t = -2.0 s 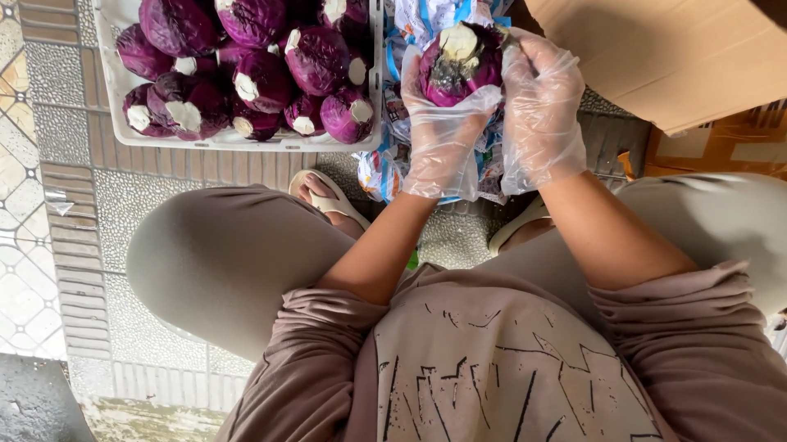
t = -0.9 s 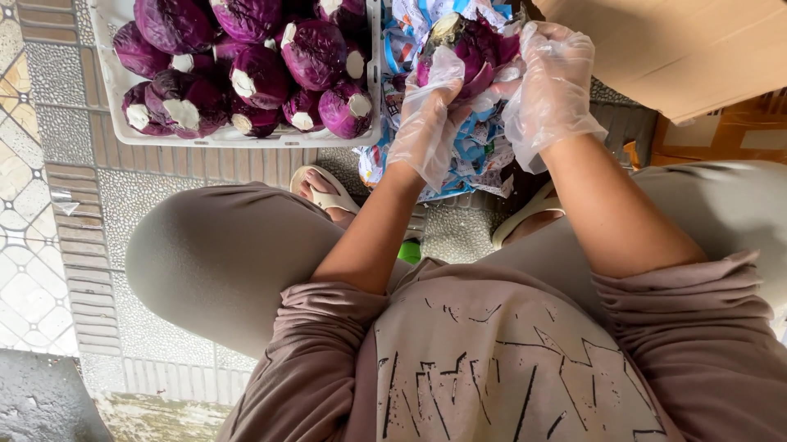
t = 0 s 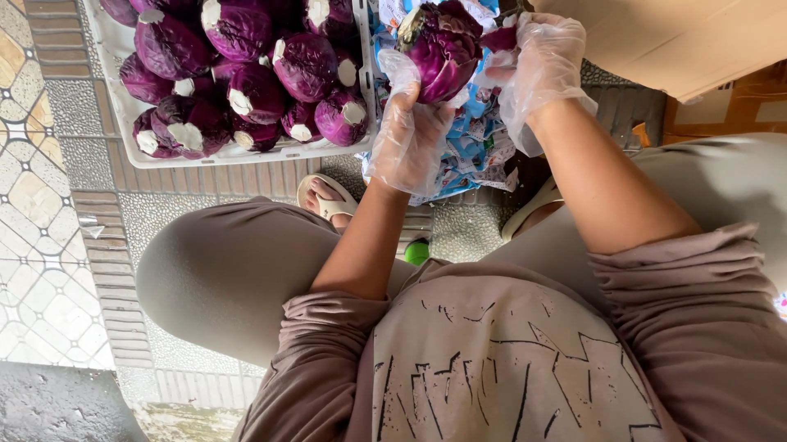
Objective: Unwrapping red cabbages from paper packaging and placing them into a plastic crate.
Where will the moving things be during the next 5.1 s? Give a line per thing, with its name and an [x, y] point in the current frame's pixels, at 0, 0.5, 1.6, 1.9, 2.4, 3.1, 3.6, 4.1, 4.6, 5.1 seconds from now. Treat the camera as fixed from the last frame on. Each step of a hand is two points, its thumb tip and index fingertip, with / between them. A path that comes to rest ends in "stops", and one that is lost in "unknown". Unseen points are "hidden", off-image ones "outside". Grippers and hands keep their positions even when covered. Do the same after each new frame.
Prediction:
red cabbage with a dark patch by its stem: [441, 50] [398, 48] [424, 80] [419, 91] [416, 93] [438, 102] [446, 76] [431, 66] [374, 84] [400, 71]
small torn cabbage leaf: [498, 39] [449, 72] hidden hidden hidden hidden hidden hidden hidden hidden
large purple cabbage leaf: hidden hidden hidden [455, 64] [451, 74] [463, 54] [491, 32] [496, 24] [491, 35] [445, 36]
left hand: [416, 87]/[434, 68] [361, 86]/[388, 42] [343, 70]/[435, 41] [361, 66]/[434, 52] [362, 70]/[424, 55] [397, 80]/[424, 63] [353, 89]/[433, 49] [371, 89]/[418, 52] [319, 80]/[406, 40] [308, 83]/[381, 42]
right hand: [524, 35]/[512, 22] [457, 78]/[460, 69] [462, 51]/[450, 46] [462, 55]/[460, 68] [468, 49]/[450, 53] [473, 45]/[473, 51] [513, 44]/[507, 33] [520, 46]/[517, 43] [553, 10]/[523, 10] [453, 57]/[443, 40]

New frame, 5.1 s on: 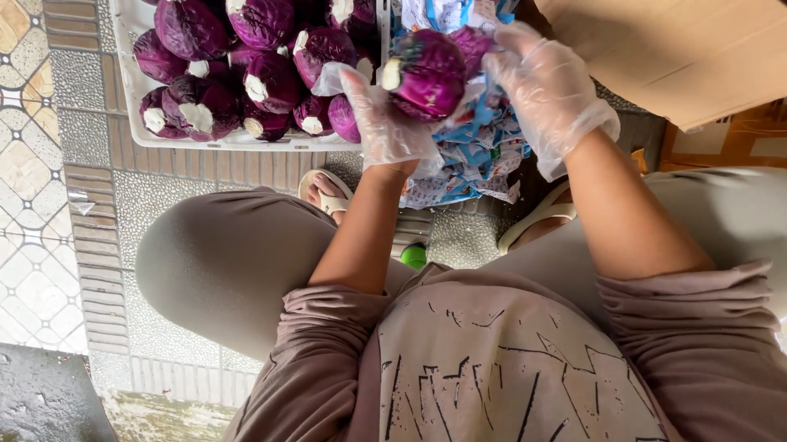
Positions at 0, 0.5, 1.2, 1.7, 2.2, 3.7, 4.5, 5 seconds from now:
red cabbage with a dark patch by its stem: [425, 75] [477, 56] [453, 76] [457, 66] [455, 76] [451, 98] [472, 148] [476, 116]
large purple cabbage leaf: [471, 47] hidden hidden [452, 60] stops
left hand: [336, 77]/[408, 46] [371, 66]/[431, 27] [422, 85]/[426, 55] [439, 71]/[440, 43] [457, 95]/[421, 40] [415, 86]/[449, 52] [425, 79]/[486, 90] [403, 78]/[472, 78]
right hand: [481, 66]/[472, 49] [504, 52]/[480, 49] [481, 98]/[470, 87] unknown

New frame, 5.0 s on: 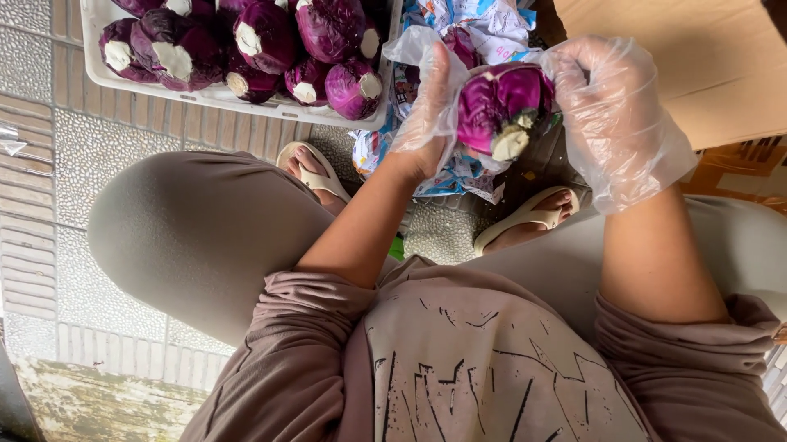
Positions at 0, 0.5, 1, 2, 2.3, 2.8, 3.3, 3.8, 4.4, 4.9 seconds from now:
red cabbage with a dark patch by its stem: [498, 112] [486, 88] [467, 82] [468, 64] [457, 91] [472, 98] [462, 82] [446, 72] [429, 70] [435, 71]
purple cabbage leaf: [536, 86] [537, 60] [578, 39] [461, 27] [422, 24] [422, 24] [422, 24] [422, 24] [422, 24] hidden
left hand: [433, 57]/[496, 71] [444, 51]/[509, 72] [438, 48]/[485, 48] [426, 46]/[490, 41] [424, 58]/[495, 80] [437, 50]/[503, 71] [424, 51]/[502, 68] [404, 48]/[467, 42] [371, 52]/[419, 52] [414, 47]/[477, 46]
right hand: [565, 72]/[541, 82] [568, 44]/[558, 61] [623, 20]/[610, 15] [548, 47]/[531, 26] [504, 110]/[518, 42] [521, 94]/[536, 83] [531, 76]/[537, 69] [511, 79]/[536, 49] [522, 81]/[540, 58] [526, 77]/[524, 40]

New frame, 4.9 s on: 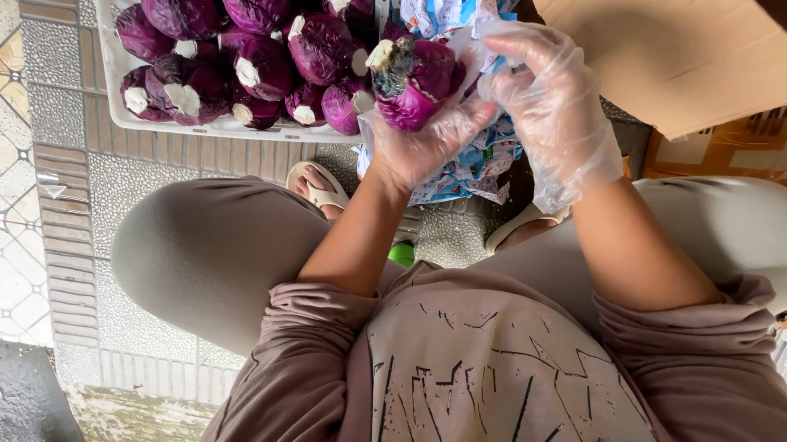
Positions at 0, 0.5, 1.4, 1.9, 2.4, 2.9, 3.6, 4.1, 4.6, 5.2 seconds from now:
red cabbage with a dark patch by its stem: [414, 82] [424, 59] [407, 76] [414, 90] [410, 86] [365, 59] [433, 77] [432, 70] [449, 87] [458, 96]
broad bright purple cabbage leaf: hidden [464, 77] [487, 76] [537, 45] [464, 79] stops
crumpled blue and white wrapping paper: hidden hidden hidden hidden hidden [518, 83] [518, 83] [518, 74] [501, 65] [489, 79]
left hand: [392, 62]/[451, 54] [388, 53]/[470, 51] [362, 65]/[424, 54] [376, 62]/[429, 48] [368, 61]/[418, 45] [320, 48]/[371, 22] [413, 52]/[466, 41] [395, 50]/[439, 28] [421, 57]/[429, 57] [434, 67]/[440, 76]
right hand: [498, 79]/[488, 44] [483, 91]/[491, 85] [544, 77]/[549, 83] [574, 51]/[570, 36] [502, 70]/[506, 53] [546, 42]/[547, 23] [669, 116]/[685, 125] [514, 91]/[521, 96] [530, 73]/[523, 61] [506, 85]/[493, 76]

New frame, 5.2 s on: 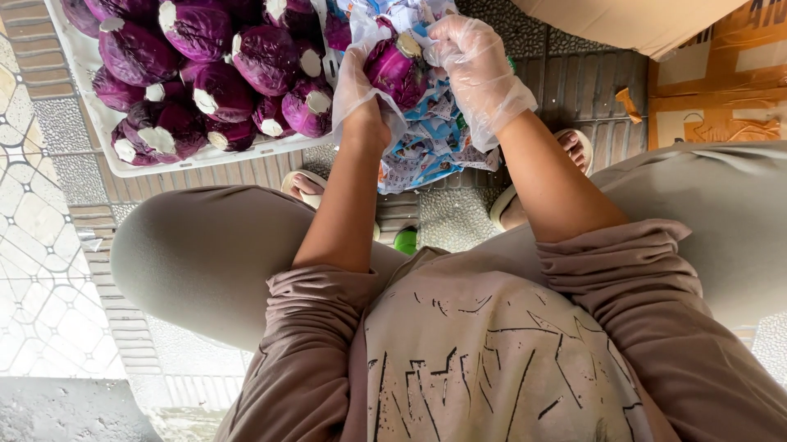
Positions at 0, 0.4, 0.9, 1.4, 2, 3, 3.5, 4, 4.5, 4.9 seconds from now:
red cabbage with a dark patch by its stem: [397, 71] [390, 67] [388, 65] [351, 52] [340, 59] [348, 39] [338, 22] outside [334, 8] [301, 21]
crumpled blue and white wrapping paper: [433, 44] [430, 50] [427, 51] [433, 35] [411, 29] hidden hidden hidden hidden hidden
left hand: [363, 48]/[373, 55] [357, 50]/[363, 46] [354, 51]/[358, 48] [306, 47]/[307, 34] [296, 45]/[349, 9] [291, 39]/[322, 22] [305, 47]/[335, 19] [378, 21]/outside [326, 19]/outside [263, 55]/outside
right hand: [442, 47]/[424, 41] [436, 50]/[423, 47] [428, 41]/[435, 52] [450, 27]/[457, 32] [411, 16]/[399, 6] outside [351, 50]/[363, 10] [403, 37]/outside [400, 29]/outside [387, 32]/outside

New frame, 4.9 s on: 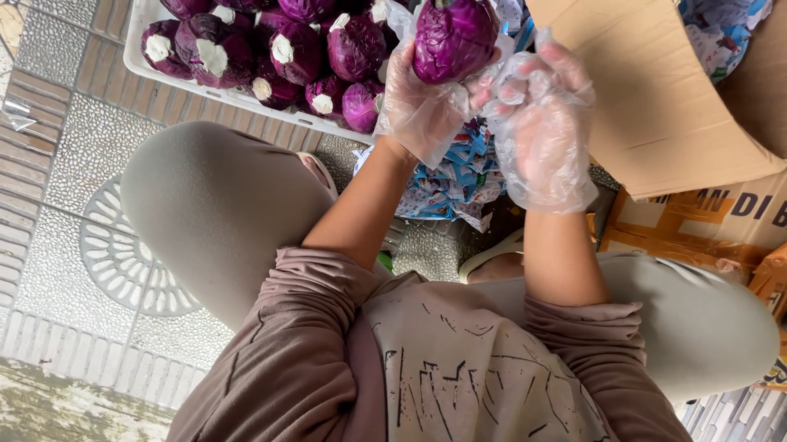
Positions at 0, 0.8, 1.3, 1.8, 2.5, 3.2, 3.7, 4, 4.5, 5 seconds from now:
red cabbage with a dark patch by its stem: [455, 39] [437, 57] [462, 84] [495, 83] [551, 49] [527, 73] [512, 86] [506, 91] stops
left hand: [415, 46]/[470, 24] [397, 59]/[462, 42] [429, 87]/[485, 82] [462, 89]/[499, 52] [522, 57]/[549, 54] [476, 38]/[525, 38] [488, 39]/[525, 38] [482, 42]/[523, 37] [478, 43]/[518, 40] [477, 43]/[516, 40]

